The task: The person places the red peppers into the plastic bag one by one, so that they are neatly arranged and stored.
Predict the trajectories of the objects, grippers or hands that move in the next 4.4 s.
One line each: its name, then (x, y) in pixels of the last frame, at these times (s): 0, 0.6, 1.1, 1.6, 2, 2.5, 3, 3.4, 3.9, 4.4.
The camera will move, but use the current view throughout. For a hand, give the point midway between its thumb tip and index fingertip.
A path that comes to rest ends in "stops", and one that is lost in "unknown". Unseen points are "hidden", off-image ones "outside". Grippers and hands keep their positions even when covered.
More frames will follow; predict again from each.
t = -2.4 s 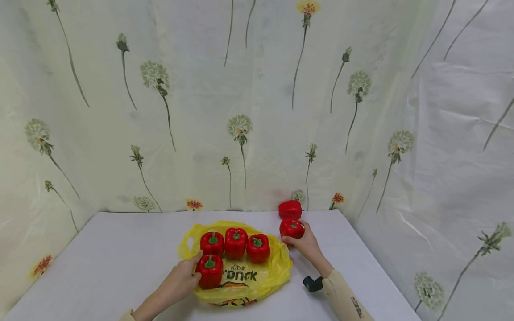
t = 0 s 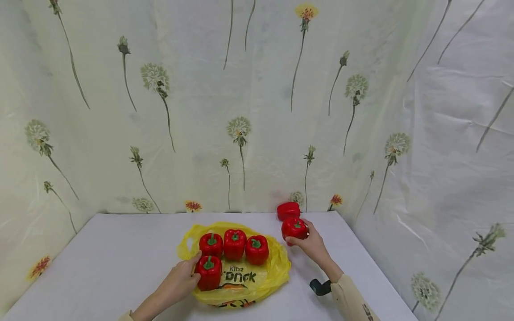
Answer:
red bell pepper: (294, 230) (294, 227) (291, 226) (283, 226) (274, 227) (264, 235) (251, 247) (245, 253) (239, 260) (235, 267)
right hand: (303, 225) (305, 223) (302, 221) (294, 222) (285, 225) (276, 232) (263, 242) (258, 248) (252, 254) (248, 261)

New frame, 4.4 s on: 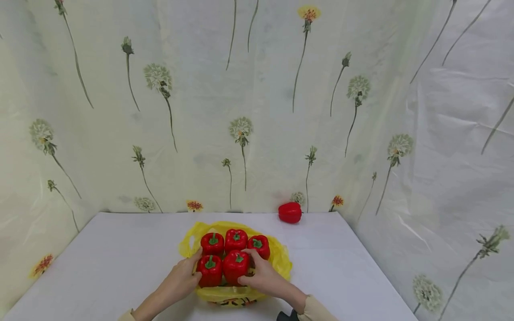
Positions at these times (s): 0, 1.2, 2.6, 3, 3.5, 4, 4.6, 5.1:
right hand: (249, 261) (251, 265) (257, 268) (265, 272) (273, 264) (285, 247) (307, 230) (311, 228)

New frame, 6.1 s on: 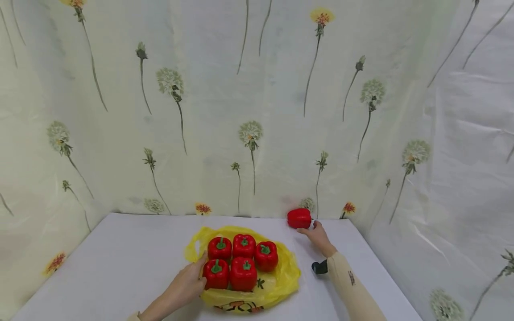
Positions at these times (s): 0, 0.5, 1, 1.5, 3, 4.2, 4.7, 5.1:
red bell pepper: (300, 218) (299, 218) (295, 219) (294, 222) (311, 229) (303, 234) (294, 246) (283, 259)
right hand: (315, 223) (315, 217) (308, 218) (308, 220) (323, 223) (315, 227) (307, 237) (295, 248)

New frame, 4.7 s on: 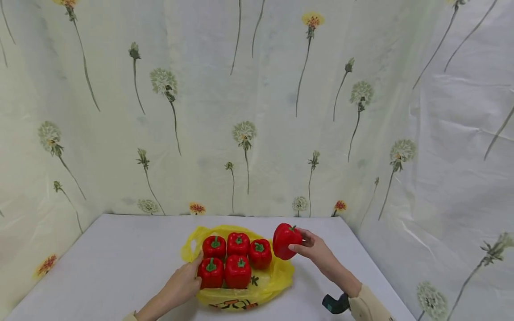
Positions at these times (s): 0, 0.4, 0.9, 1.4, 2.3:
red bell pepper: (287, 242) (276, 254) (267, 264) (264, 271) (264, 273)
right hand: (299, 234) (288, 245) (279, 254) (275, 262) (275, 264)

